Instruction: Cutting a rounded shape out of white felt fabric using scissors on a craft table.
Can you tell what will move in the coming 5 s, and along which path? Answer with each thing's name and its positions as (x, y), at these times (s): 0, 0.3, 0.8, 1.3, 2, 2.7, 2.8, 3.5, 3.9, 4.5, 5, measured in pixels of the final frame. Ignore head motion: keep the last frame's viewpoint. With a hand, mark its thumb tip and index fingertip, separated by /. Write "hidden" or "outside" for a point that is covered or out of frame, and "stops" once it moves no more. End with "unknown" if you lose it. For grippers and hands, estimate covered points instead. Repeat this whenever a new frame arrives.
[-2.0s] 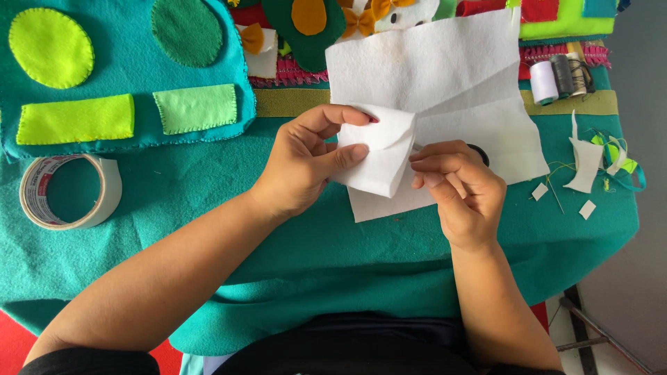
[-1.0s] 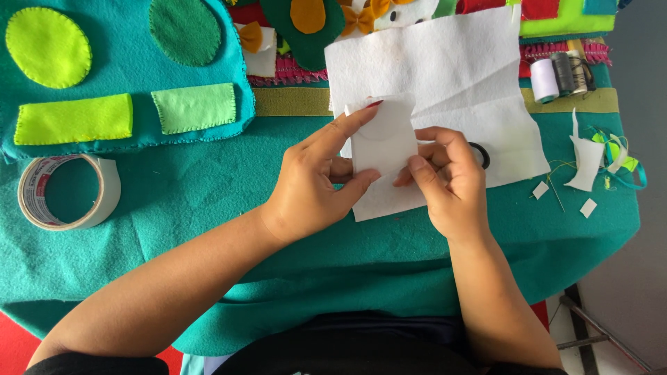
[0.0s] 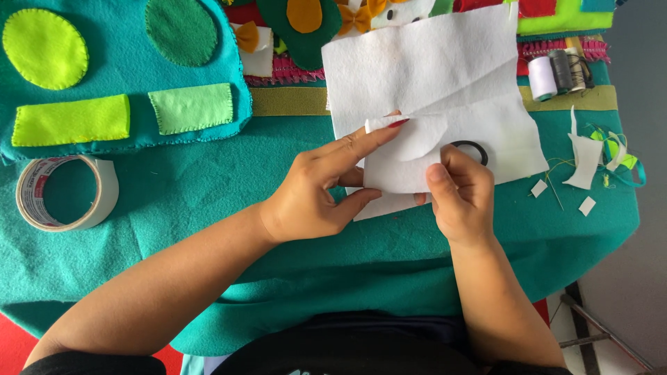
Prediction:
pinned white felt piece with rounded flap: (403, 155) (410, 146) (410, 149) (406, 150) (404, 178) (427, 155) (411, 144) (357, 186) (357, 183) (359, 188) (360, 192)
black-handled scissors: (469, 150) (469, 150) (469, 150) (469, 150) (469, 150) (460, 158) (458, 159) (452, 164) (438, 218) (408, 230) (410, 227)
left hand: (372, 193)/(391, 129) (382, 192)/(356, 80) (372, 185)/(357, 205) (377, 173)/(353, 201) (374, 166)/(354, 190) (375, 152)/(371, 156) (358, 133)/(358, 129) (363, 161)/(367, 145) (368, 168)/(366, 152) (375, 179)/(378, 132) (380, 181)/(380, 133)
right hand: (434, 168)/(439, 193) (438, 166)/(435, 187) (437, 159)/(436, 190) (432, 160)/(435, 192) (418, 170)/(429, 168) (436, 155)/(454, 146) (430, 157)/(447, 150) (459, 186)/(471, 167) (424, 240)/(436, 223) (410, 254)/(445, 260) (408, 251)/(410, 250)

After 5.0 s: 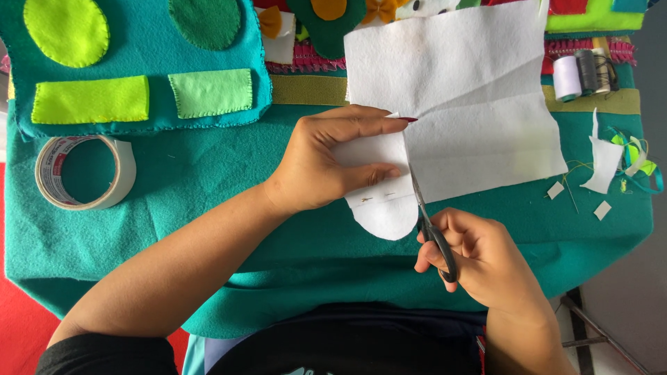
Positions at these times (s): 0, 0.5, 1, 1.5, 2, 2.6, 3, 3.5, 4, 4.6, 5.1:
pinned white felt piece with rounded flap: (379, 184) (379, 185) (381, 187) (382, 188) (383, 191) (385, 190) (384, 191) (386, 194) stops
right hand: (421, 246)/(422, 245) (435, 248)/(473, 259) (427, 250)/(431, 248) (430, 250)/(436, 252) (429, 246)/(439, 256) (433, 244)/(433, 256) (431, 246)/(437, 259) (430, 243)/(425, 251) (428, 243)/(425, 251) (434, 242)/(459, 255) (428, 243)/(430, 254)

